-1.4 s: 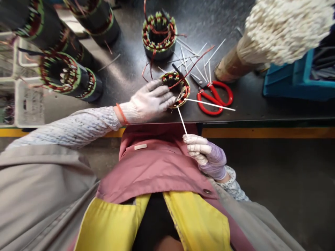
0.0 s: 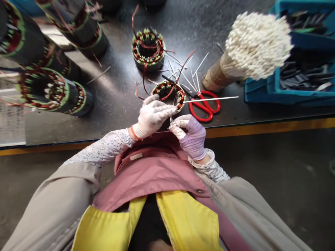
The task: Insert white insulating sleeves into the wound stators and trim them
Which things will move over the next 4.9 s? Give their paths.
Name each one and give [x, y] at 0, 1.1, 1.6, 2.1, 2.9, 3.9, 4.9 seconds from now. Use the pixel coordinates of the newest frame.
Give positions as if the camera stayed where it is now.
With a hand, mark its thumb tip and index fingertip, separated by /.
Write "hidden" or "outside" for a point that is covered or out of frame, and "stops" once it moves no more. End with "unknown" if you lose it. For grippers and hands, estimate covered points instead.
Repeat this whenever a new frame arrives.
wound stator with red leads: [169, 98] [162, 97] [158, 98] [166, 96] [178, 96] stops
white insulating sleeve: [211, 99] [190, 97] [192, 106] [206, 94] [217, 88] [220, 90] [221, 93]
white insulating sleeve: hidden hidden hidden [236, 90] [192, 131] [184, 129] [180, 119]
left hand: [171, 113]/[176, 112] [149, 110]/[162, 110] [156, 116]/[163, 107] [161, 111]/[170, 106] [175, 116]/[182, 104] [173, 115]/[183, 101] [178, 113]/[181, 112]
right hand: [170, 123]/[171, 125] [215, 70]/[205, 75] [248, 67]/[254, 57] [280, 103]/[261, 106] [196, 155]/[196, 155] [189, 151]/[189, 151] [176, 122]/[177, 125]

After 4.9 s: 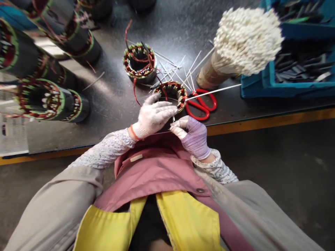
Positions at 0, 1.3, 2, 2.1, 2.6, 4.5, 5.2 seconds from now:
wound stator with red leads: [170, 98] [167, 102] [159, 111] [159, 112] [159, 111] outside outside
wound stator with red leads: [140, 63] [140, 63] [140, 63] [140, 63] [140, 63] [140, 63] [145, 91]
red-handled scissors: [199, 103] [199, 103] [196, 135] [194, 133] [195, 127] [190, 111] [194, 108]
white insulating sleeve: [214, 91] [208, 98] [202, 100] [202, 101] [201, 107] hidden hidden
white insulating sleeve: [174, 120] [191, 118] [186, 124] [185, 125] hidden hidden hidden
left hand: [173, 114]/[176, 112] [164, 120]/[171, 110] [160, 127]/[164, 117] [160, 127]/[163, 117] [156, 126]/[160, 117] [55, 106]/[10, 73] [146, 109]/[150, 97]
right hand: [171, 123]/[172, 127] [215, 104]/[210, 100] [192, 136]/[192, 121] [189, 133]/[188, 119] [193, 127]/[192, 113] [189, 113]/[193, 98] [166, 106]/[164, 93]

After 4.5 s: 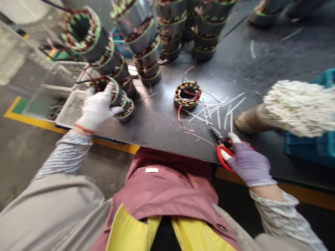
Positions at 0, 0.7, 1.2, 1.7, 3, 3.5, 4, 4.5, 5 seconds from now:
wound stator with red leads: [188, 96] [188, 114] [187, 120] [187, 126] [193, 127] [197, 125] [195, 125] stops
red-handled scissors: [224, 146] [233, 146] stops
white insulating sleeve: hidden hidden hidden hidden [207, 150] [200, 156] [196, 146] [198, 143] [196, 143]
left hand: [126, 105]/[117, 81] [183, 129]/[189, 121] unknown
right hand: [222, 148]/[230, 135] [203, 133]/[204, 122] unknown

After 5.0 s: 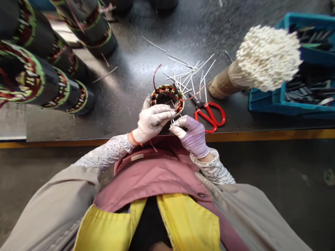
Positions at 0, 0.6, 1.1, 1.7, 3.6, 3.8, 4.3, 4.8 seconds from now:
wound stator with red leads: [167, 101] [168, 101] [168, 101] [168, 102] [175, 105] [177, 100] stops
white insulating sleeve: [173, 122] [173, 121] [172, 121] [175, 117] [214, 114] [219, 103] stops
white insulating sleeve: hidden hidden hidden hidden hidden [179, 135] [182, 131] [179, 121]
left hand: [172, 117]/[175, 117] [171, 118]/[175, 117] [171, 118]/[176, 117] [171, 119]/[174, 117] [172, 119]/[178, 117] [174, 119]/[179, 109] [174, 119]/[179, 109] [174, 117]/[180, 104]
right hand: [170, 126]/[172, 129] [170, 125]/[172, 128] [169, 126]/[172, 129] [170, 118]/[173, 117] unknown

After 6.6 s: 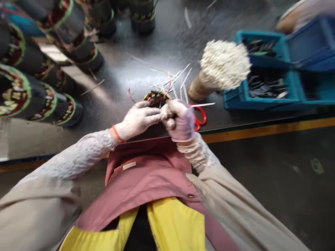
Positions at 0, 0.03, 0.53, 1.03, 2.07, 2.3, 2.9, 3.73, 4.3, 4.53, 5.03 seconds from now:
wound stator with red leads: [157, 101] [153, 103] [156, 108] [156, 106] [161, 102] [159, 104] [158, 103] [159, 106] [160, 107] [157, 106] [151, 111]
red-handled scissors: [198, 116] [198, 116] [198, 116] [198, 116] [198, 116] [198, 116] [198, 116] [198, 116] [198, 116] [198, 116] [197, 131]
white insulating sleeve: [202, 105] [200, 108] [190, 98] [186, 105] [191, 97] [189, 100] [190, 101] [191, 106] [193, 113] [190, 105] [184, 107]
white insulating sleeve: hidden hidden hidden [201, 103] [164, 120] [163, 122] [163, 119] [161, 132] [166, 130] [167, 128] [171, 126]
left hand: [161, 119]/[165, 118] [161, 120]/[164, 118] [148, 121]/[155, 116] [155, 123]/[160, 116] [161, 119]/[164, 108] [161, 117]/[161, 104] [160, 117]/[165, 117] [160, 120]/[164, 120] [160, 122]/[164, 121] [158, 126]/[163, 116] [151, 128]/[155, 119]
right hand: [169, 99]/[166, 114] [169, 90]/[164, 108] [226, 74]/[232, 67] [230, 108]/[220, 104] [167, 140]/[162, 139] [164, 124]/[163, 121] [159, 118]/[162, 120] [171, 125]/[172, 124] [160, 117]/[159, 121] [190, 107]/[181, 111] [192, 131]/[191, 119]

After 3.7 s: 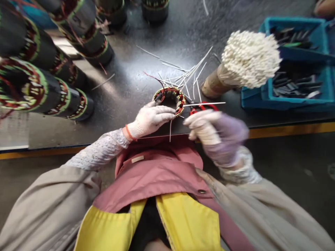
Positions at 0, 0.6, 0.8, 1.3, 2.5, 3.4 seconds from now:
wound stator with red leads: [170, 102] [171, 104] [168, 103] [161, 107] [161, 108] [157, 106]
red-handled scissors: [202, 109] [202, 109] [202, 109] [209, 130] [200, 128] [190, 115]
white insulating sleeve: [205, 104] [207, 112] [204, 103] [196, 104] [195, 109] hidden
white insulating sleeve: [171, 130] [175, 127] [177, 126] [181, 124] hidden hidden
left hand: [171, 118]/[174, 118] [171, 120]/[174, 118] [169, 124]/[174, 114] [160, 126]/[165, 116] [159, 125]/[163, 116] [167, 118]/[178, 105]
right hand: [185, 125]/[184, 123] [172, 116]/[170, 119] [206, 105]/[193, 108] [203, 130]/[202, 117] [197, 127]/[196, 112] [184, 112]/[181, 103]

